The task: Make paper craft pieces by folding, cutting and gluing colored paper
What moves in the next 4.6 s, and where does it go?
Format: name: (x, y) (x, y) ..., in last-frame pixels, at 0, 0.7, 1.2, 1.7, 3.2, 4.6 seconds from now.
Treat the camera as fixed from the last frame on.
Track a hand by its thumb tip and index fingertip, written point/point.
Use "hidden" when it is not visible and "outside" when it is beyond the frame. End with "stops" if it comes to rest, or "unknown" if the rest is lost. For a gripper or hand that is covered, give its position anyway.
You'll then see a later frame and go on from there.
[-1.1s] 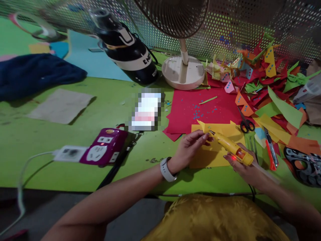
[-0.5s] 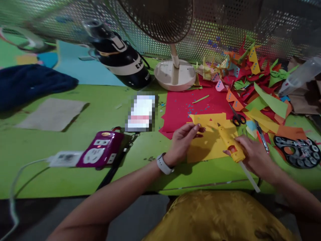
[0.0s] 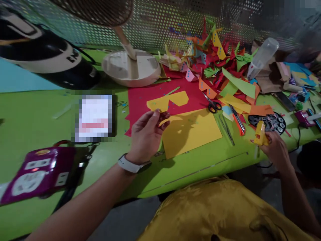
yellow notched paper cutout: (168, 100) (168, 100) (162, 98) (162, 98) (165, 96) (173, 100)
metal tweezers: (226, 129) (226, 129) (226, 129) (217, 132) (187, 143) (214, 122)
left hand: (161, 111)/(157, 112) (161, 110)/(157, 112) (156, 108)/(154, 110) (155, 109)/(155, 110) (155, 107)/(151, 109) (159, 110)/(154, 113)
right hand: (257, 139)/(261, 136) (247, 135)/(252, 133) (233, 137)/(229, 132) (224, 138)/(218, 133) (190, 145)/(191, 143) (204, 119)/(213, 106)

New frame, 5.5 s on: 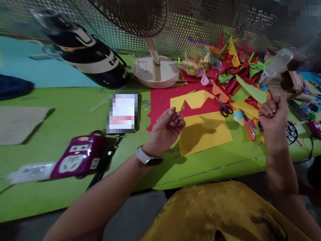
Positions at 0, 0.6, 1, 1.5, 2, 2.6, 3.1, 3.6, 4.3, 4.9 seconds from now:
yellow notched paper cutout: (190, 99) (190, 105) (192, 109) (193, 110) (192, 109) (193, 110) (193, 110) (193, 110) (186, 105) (188, 106)
metal tweezers: (235, 123) (241, 122) (239, 125) (233, 123) (231, 123) (229, 121) (228, 127) (227, 127) (231, 120) (231, 119)
left hand: (177, 108)/(174, 111) (183, 112)/(180, 114) (185, 116)/(184, 117) (185, 117)/(184, 118) (185, 116)/(183, 117) (185, 116)/(183, 118) (185, 116)/(183, 118) (186, 116)/(184, 117) (181, 112)/(178, 115) (183, 114)/(179, 115)
right hand: (275, 89)/(274, 104) (224, 114)/(219, 110) (227, 116)/(220, 114) (218, 122)/(218, 117) (215, 123)/(215, 119) (216, 122)/(216, 118) (214, 124)/(212, 121) (214, 125)/(212, 122) (217, 118)/(217, 116) (216, 117)/(218, 113)

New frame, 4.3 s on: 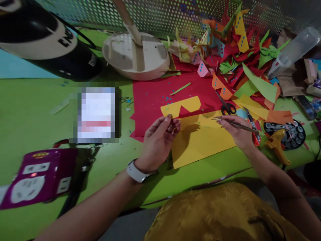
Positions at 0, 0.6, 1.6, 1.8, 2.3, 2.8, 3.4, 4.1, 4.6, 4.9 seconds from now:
metal tweezers: (236, 125) (236, 124) (226, 113) (224, 114) (224, 112) (226, 113) (225, 113) (225, 114) (225, 119) (222, 127)
right hand: (219, 122)/(219, 118) (217, 121)/(219, 115) (209, 111)/(212, 108) (208, 112)/(211, 109) (210, 111)/(212, 108) (210, 112)/(211, 108) (209, 112)/(211, 109) (210, 111)/(211, 109) (208, 118)/(210, 114) (206, 126)/(207, 122)

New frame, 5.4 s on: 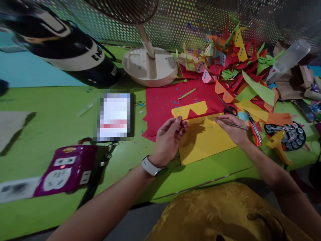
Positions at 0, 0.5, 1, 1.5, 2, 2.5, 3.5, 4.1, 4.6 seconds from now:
yellow notched paper cutout: (190, 108) (190, 109) (190, 109) (192, 111) (195, 115) (195, 116) (194, 118) (193, 118) (198, 118)
metal tweezers: (231, 124) (230, 123) (230, 123) (237, 123) (220, 122) (220, 123) (224, 123) (222, 123) (247, 120)
left hand: (183, 119)/(180, 119) (183, 119)/(180, 119) (182, 119)/(180, 120) (187, 122)/(186, 122) (191, 126)/(192, 125) stops
right hand: (217, 121)/(217, 119) (216, 121)/(216, 120) (216, 121)/(216, 119) (219, 119)/(219, 118) (201, 119)/(202, 118) (200, 119)/(201, 118) (201, 119)/(204, 117) (201, 119)/(205, 118) (236, 110)/(236, 110)

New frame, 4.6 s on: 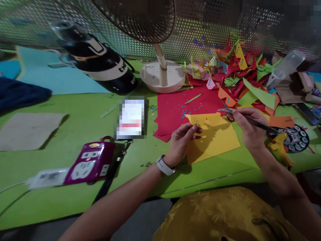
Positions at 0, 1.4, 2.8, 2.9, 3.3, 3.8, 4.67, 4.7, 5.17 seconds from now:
yellow hot glue gun: (279, 143) (279, 143) (279, 143) (279, 143) (279, 143) (279, 143) (277, 144) (277, 144) (285, 145)
yellow notched paper cutout: (203, 119) (203, 128) (206, 120) (205, 119) (202, 117) (203, 118) stops
metal tweezers: (247, 119) hidden (246, 144) (246, 144) (246, 144) (245, 140) (244, 132) stops
left hand: (198, 127)/(197, 127) (210, 139)/(207, 139) (201, 132)/(195, 130) (201, 130)/(194, 128) (198, 127)/(192, 126) (198, 128)/(194, 127) (199, 129)/(194, 128) (199, 129)/(194, 128) (199, 127)/(197, 128)
right hand: (236, 110)/(237, 110) (214, 128)/(215, 111) (281, 146)/(277, 143) (283, 151)/(279, 147) (283, 155)/(284, 147) (248, 152)/(243, 143) (280, 156)/(285, 146) (280, 156)/(284, 146) (283, 154)/(290, 148)

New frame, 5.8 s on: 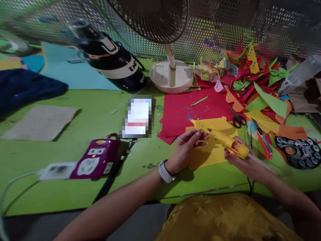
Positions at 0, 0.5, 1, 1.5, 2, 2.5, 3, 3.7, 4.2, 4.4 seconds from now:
yellow hot glue gun: (229, 143) (227, 141) (227, 141) (227, 142) (228, 142) (228, 142) (228, 142) (263, 155) (286, 157) (290, 160)
left hand: (203, 132)/(204, 133) (202, 133)/(203, 134) (203, 134)/(204, 135) (203, 134)/(204, 134) (203, 134)/(204, 134) (204, 134)/(205, 135) (205, 134)/(205, 134) (202, 133)/(200, 132) (202, 133)/(198, 131) (201, 132)/(197, 130)
right hand: (222, 155)/(230, 153) (220, 152)/(226, 152) (220, 152)/(224, 152) (220, 151)/(224, 151) (221, 151)/(228, 153) (221, 151)/(228, 155) (221, 152)/(228, 154) (258, 161)/(264, 156) (288, 166)/(289, 156) (287, 156)/(282, 152)

